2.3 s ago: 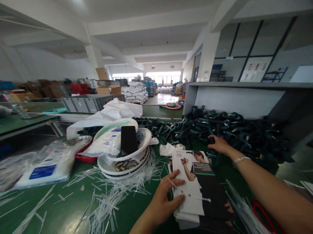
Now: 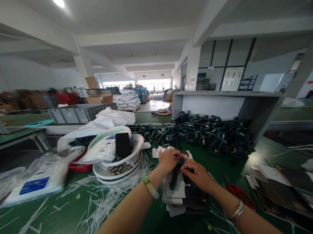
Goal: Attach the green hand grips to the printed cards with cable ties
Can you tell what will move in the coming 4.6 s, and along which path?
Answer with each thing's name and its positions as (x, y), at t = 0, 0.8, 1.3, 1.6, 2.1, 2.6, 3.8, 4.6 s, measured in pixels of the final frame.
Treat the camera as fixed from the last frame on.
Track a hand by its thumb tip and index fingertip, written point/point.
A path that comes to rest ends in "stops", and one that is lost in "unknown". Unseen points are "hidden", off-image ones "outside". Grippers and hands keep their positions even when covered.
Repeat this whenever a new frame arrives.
left hand: (180, 157)/(181, 158) (180, 163)/(182, 166) (178, 163)/(182, 165) (178, 163)/(182, 166) (180, 165)/(183, 166) (180, 162)/(182, 164) (182, 167)/(177, 164) (167, 181)/(170, 177)
right hand: (182, 169)/(181, 172) (182, 167)/(182, 172) (182, 167)/(183, 172) (181, 167)/(183, 171) (180, 167)/(183, 171) (179, 166)/(177, 165) (186, 184)/(187, 188) (175, 178)/(173, 178)

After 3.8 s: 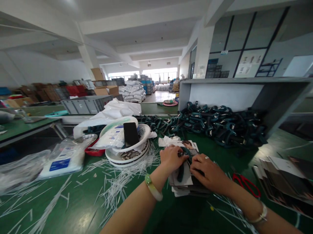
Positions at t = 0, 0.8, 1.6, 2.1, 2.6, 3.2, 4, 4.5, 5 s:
printed card: (187, 174) (183, 168) (183, 168) (184, 167) (184, 165) (187, 162) (187, 163) (188, 165) (191, 166)
red-handled scissors: (244, 183) (244, 183) (244, 183) (244, 183) (244, 183) (244, 183) (239, 181) (242, 176) (204, 179)
white cable tie: hidden (178, 164) (176, 165) (178, 167) (185, 158) (183, 165) hidden hidden hidden
left hand: (187, 155)/(182, 152) (172, 167)/(176, 164) (175, 167)/(177, 162) (178, 168)/(179, 169) (180, 170)/(181, 162) (177, 165)/(174, 163) (175, 161)/(171, 161) (178, 163)/(176, 158) (184, 160)/(184, 163)
right hand: (191, 170)/(191, 173) (180, 165)/(179, 165) (179, 167)/(178, 169) (181, 168)/(177, 168) (187, 152)/(186, 154) (183, 173)/(184, 176) (242, 178)/(243, 181) (249, 181)/(242, 174) (207, 189)/(200, 172)

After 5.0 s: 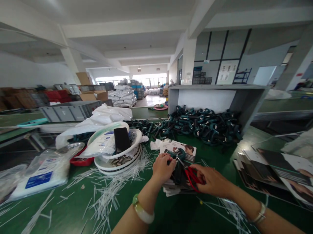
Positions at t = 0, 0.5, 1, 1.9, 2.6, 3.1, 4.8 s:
green hand grip: (179, 161) (176, 161) (177, 162) (177, 163) (175, 160) (173, 161) (75, 206)
printed card: (180, 165) (179, 164) (179, 165) (180, 166) (176, 167) (175, 167) (82, 196)
red-handled scissors: (192, 175) (197, 173) (194, 166) (194, 176) (186, 166) (184, 161) (228, 170)
left hand: (174, 160)/(174, 163) (172, 160)/(173, 163) (173, 161)/(174, 163) (171, 160)/(173, 162) (167, 163)/(163, 164) (166, 163)/(163, 165) (135, 179)/(132, 172)
right hand: (195, 184)/(188, 169) (189, 176)/(188, 174) (186, 160)/(186, 169) (186, 168)/(185, 175) (180, 176)/(182, 170) (180, 171)/(179, 166) (210, 146)/(212, 145)

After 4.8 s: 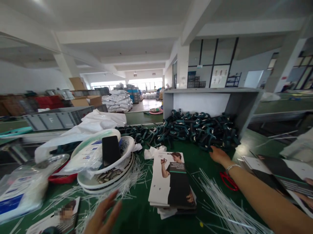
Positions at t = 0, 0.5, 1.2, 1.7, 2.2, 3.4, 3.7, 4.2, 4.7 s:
printed card: (171, 179) (170, 176) (168, 190) (173, 190) (173, 189) (173, 201) (173, 201) (172, 199) (171, 198)
white cable tie: hidden hidden hidden (223, 186) (204, 170) (177, 183) (191, 184) (194, 187) (182, 224)
left hand: (122, 201)/(119, 192) (155, 180)/(151, 189) (161, 192)/(155, 181) (164, 195)/(159, 183) (164, 198)/(158, 176) (158, 194)/(156, 184) (164, 202)/(156, 181) (165, 203)/(160, 180) (163, 208)/(160, 181)
right hand: (208, 152)/(210, 151) (207, 175)/(207, 176) (215, 186)/(216, 187) (219, 177)/(223, 185) (210, 151)/(209, 153) (184, 175)/(175, 171) (179, 188)/(175, 186) (181, 191)/(177, 188) (176, 203)/(168, 194)

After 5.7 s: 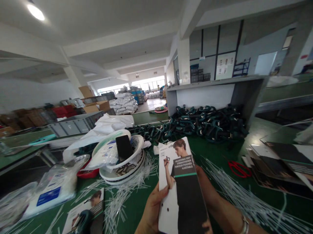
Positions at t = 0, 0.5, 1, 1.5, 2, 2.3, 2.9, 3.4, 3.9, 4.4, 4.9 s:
printed card: (182, 189) (156, 185) (179, 193) (186, 183) (177, 173) (180, 175) (183, 178) (181, 179) (181, 176) (184, 185) (191, 187)
white cable tie: (173, 192) (164, 188) (177, 196) (192, 205) (172, 152) (176, 156) (177, 155) (175, 154) (177, 151) (180, 155) (191, 158)
white cable tie: hidden hidden hidden hidden hidden hidden (202, 175) (183, 184) (182, 188) (183, 193) (193, 199)
left hand: (169, 188)/(172, 180) (160, 187)/(165, 183) (168, 191)/(170, 185) (177, 183)/(175, 175) (170, 169)/(164, 158) (171, 172)/(167, 163) (173, 183)/(165, 168) (168, 183)/(167, 172) (167, 178)/(165, 169) (175, 190)/(179, 183) (187, 193)/(185, 182)
right hand: (179, 166)/(173, 172) (174, 188)/(169, 194) (172, 178)/(171, 180) (183, 170)/(181, 171) (214, 163)/(216, 165) (219, 170)/(217, 173) (214, 152)/(212, 152) (199, 175)/(193, 174) (197, 180)/(193, 183) (191, 184)/(186, 188) (195, 189)/(191, 191)

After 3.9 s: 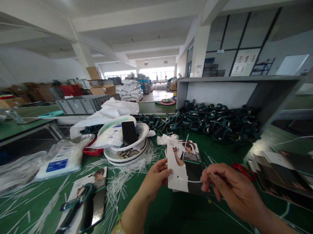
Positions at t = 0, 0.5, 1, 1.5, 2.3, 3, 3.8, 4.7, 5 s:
printed card: (188, 169) (191, 178) (198, 181) (209, 187) (179, 157) (190, 150) (188, 151) (180, 165) (184, 161)
white cable tie: (186, 144) (189, 148) (201, 154) (215, 157) (181, 141) hidden hidden (173, 148) (180, 141)
white cable tie: (192, 181) (189, 185) (199, 192) (184, 186) (163, 175) (191, 159) (190, 161) (174, 174) (171, 162)
left hand: (174, 169)/(171, 160) (182, 181)/(184, 175) (194, 186)/(190, 175) (195, 186)/(191, 173) (174, 175)/(174, 168) (191, 159)/(190, 164) (192, 160)/(189, 165) (170, 168)/(171, 171) (168, 156)/(169, 159)
right hand: (210, 176)/(204, 178) (199, 179)/(193, 181) (202, 184)/(198, 186) (219, 206)/(208, 199) (190, 172)/(186, 163) (198, 164)/(196, 158) (198, 165)/(196, 161) (191, 180)/(178, 174) (190, 174)/(183, 167)

